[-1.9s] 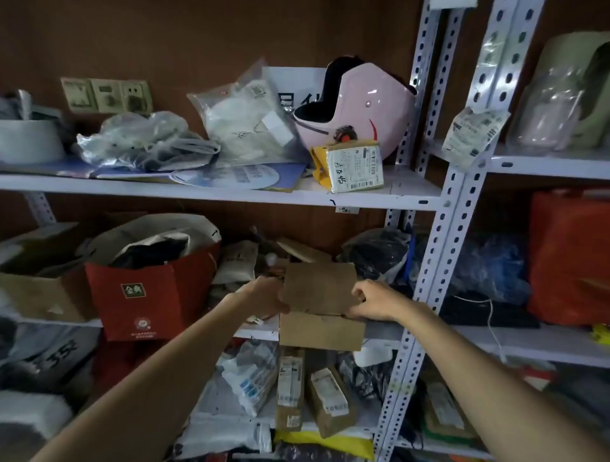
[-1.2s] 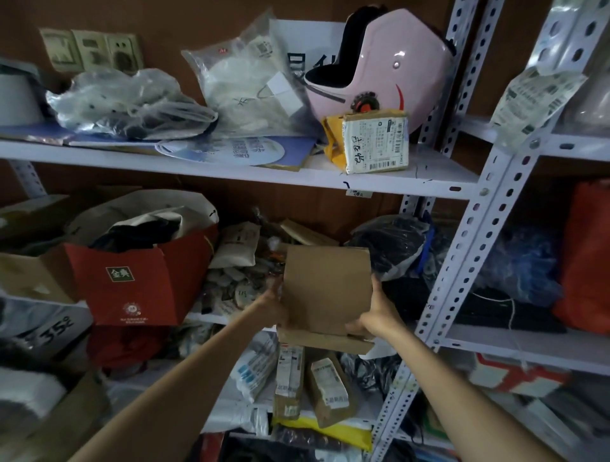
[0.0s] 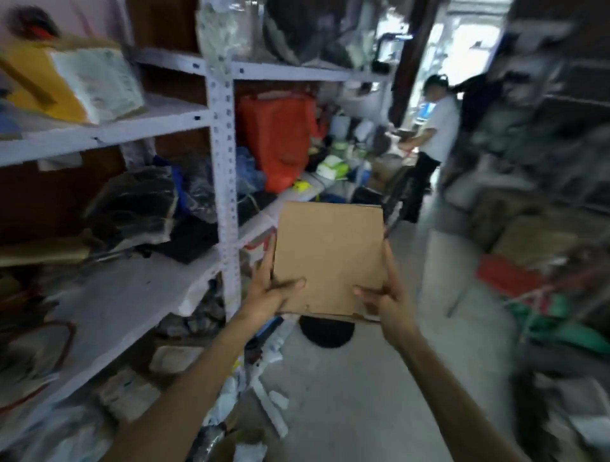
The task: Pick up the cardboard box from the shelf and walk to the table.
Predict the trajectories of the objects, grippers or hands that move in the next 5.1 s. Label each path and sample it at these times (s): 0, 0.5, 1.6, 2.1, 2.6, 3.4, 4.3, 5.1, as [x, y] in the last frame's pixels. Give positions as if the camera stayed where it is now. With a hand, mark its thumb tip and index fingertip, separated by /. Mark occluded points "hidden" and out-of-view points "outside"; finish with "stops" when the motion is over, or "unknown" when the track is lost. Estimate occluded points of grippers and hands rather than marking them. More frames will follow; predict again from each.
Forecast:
closed brown cardboard box: [329, 260] outside hidden hidden hidden hidden hidden outside
left hand: [304, 282]/[277, 237] outside unknown
right hand: [353, 292]/[383, 241] outside unknown

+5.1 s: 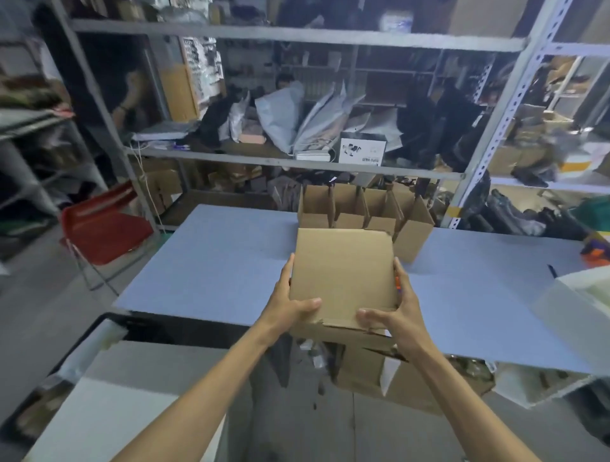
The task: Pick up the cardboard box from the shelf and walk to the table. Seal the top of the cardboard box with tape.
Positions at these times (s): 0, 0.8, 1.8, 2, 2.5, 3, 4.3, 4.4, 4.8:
closed brown cardboard box: [343, 283] [322, 248] [305, 269] [303, 271] [298, 281] [299, 278] [300, 269] stops
orange and blue tape dispenser: [397, 283] [397, 283] [397, 283] [397, 283] [397, 283] [397, 283] [382, 278] [378, 271] [370, 266]
left hand: [324, 297]/[295, 254] [306, 260]/[290, 235] [318, 262]/[322, 238] [325, 265]/[330, 247] [325, 258]/[318, 252] [322, 254]/[319, 249] [344, 266]/[340, 246] [349, 264]/[350, 248] [351, 254]/[355, 250]
right hand: [355, 317]/[389, 260] [329, 264]/[349, 230] [327, 272]/[322, 245] [324, 270]/[337, 250] [327, 262]/[327, 267] [330, 271]/[328, 274] [387, 283]/[386, 277] [382, 278]/[384, 271] [373, 275]/[376, 261]

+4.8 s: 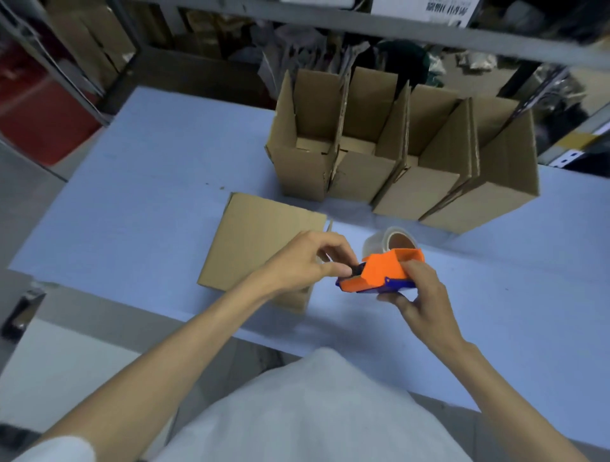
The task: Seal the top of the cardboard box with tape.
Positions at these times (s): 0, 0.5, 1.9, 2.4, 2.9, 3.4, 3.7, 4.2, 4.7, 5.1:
orange and blue tape dispenser: [383, 267] [367, 277] [378, 286] [372, 283] [363, 281] [353, 280] [377, 264] [381, 263] [388, 254] [365, 255]
left hand: [345, 268]/[354, 263] [333, 248]/[342, 261] [291, 257]/[288, 263] [297, 267]/[285, 261] [296, 265]/[266, 258] [296, 270]/[310, 260] [307, 274]/[319, 273] [337, 236]/[348, 242] [323, 217]/[343, 231] [321, 237]/[323, 242]
right hand: [382, 295]/[395, 271] [365, 305]/[370, 274] [379, 310]/[389, 283] [372, 306]/[380, 279] [366, 302]/[377, 281] [353, 288]/[361, 273] [371, 285]/[386, 260] [368, 295]/[385, 238] [377, 291]/[394, 229] [357, 290]/[369, 235]

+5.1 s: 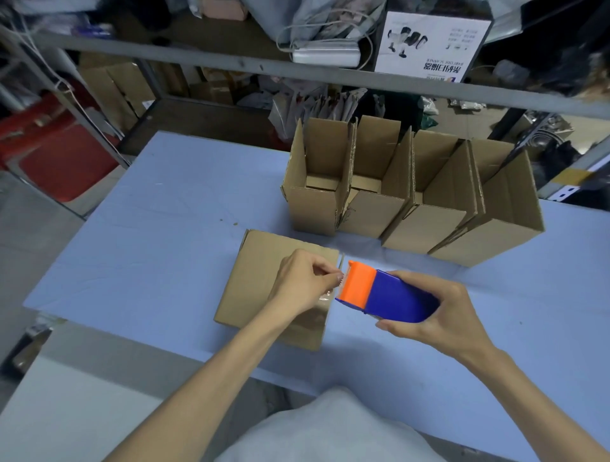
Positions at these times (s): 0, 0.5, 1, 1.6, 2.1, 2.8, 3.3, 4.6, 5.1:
closed brown cardboard box: [278, 288] [278, 288] [278, 288] [278, 288] [278, 288] [278, 288] [312, 265] [313, 290] [314, 284]
orange and blue tape dispenser: [386, 293] [401, 303] [403, 301] [398, 295] [366, 291] [405, 287] [411, 303] stops
left hand: [338, 274]/[340, 279] [300, 274]/[302, 281] [311, 277]/[301, 267] [316, 274]/[290, 267] [316, 285]/[323, 281] [332, 271]/[349, 260] [313, 209]/[304, 208] [310, 261]/[272, 256] [311, 266]/[305, 257]
right hand: [379, 329]/[388, 274] [399, 332]/[399, 292] [399, 325]/[402, 290] [392, 317]/[397, 285] [363, 305]/[376, 290] [405, 314]/[399, 279] [367, 274]/[373, 265] [327, 269]/[364, 232] [324, 264]/[325, 257]

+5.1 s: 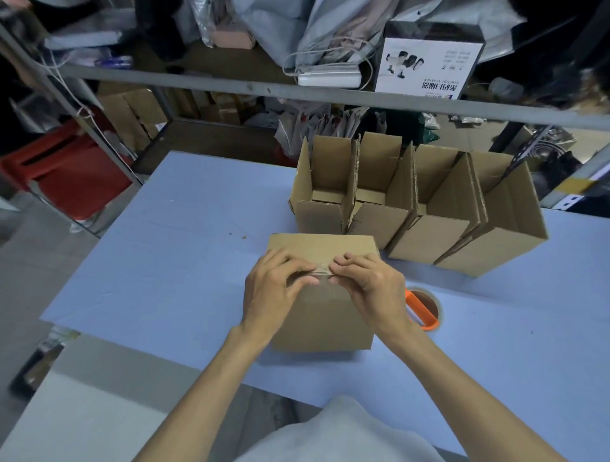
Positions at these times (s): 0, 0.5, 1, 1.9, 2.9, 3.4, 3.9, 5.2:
closed brown cardboard box: [322, 293] [320, 291] [322, 298] [335, 293] [308, 281] [316, 280] [311, 316] [301, 301]
left hand: [319, 275]/[313, 266] [306, 301]/[307, 257] [315, 274]/[306, 276] [303, 284]/[297, 276] [285, 275]/[263, 249] [295, 289]/[282, 273] [303, 271]/[295, 259] [348, 272]/[350, 256]
right hand: [332, 273]/[332, 266] [336, 309]/[329, 259] [329, 282]/[334, 268] [370, 238]/[365, 233] [348, 292]/[365, 232] [350, 296]/[368, 246] [353, 288]/[355, 267] [347, 304]/[350, 315]

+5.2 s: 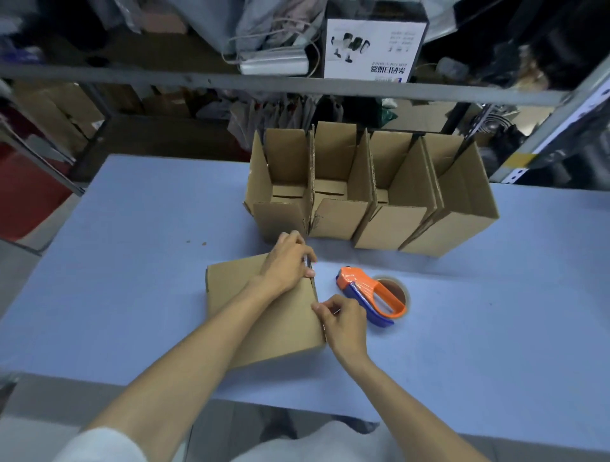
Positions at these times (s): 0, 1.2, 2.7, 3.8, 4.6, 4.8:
closed brown cardboard box: [267, 310] [246, 310] stops
orange and blue tape dispenser: [373, 296] [362, 314] [364, 319] [342, 304] [374, 316] [361, 319]
left hand: [314, 270]/[315, 253] [328, 280]/[328, 288] [286, 305]/[279, 310] [288, 319]/[307, 309] [327, 283]/[335, 288] [311, 292]/[319, 292]
right hand: [316, 304]/[319, 315] [364, 340]/[370, 309] [367, 335]/[369, 304] [342, 315]/[352, 292] [371, 342]/[375, 279] [359, 345]/[361, 286]

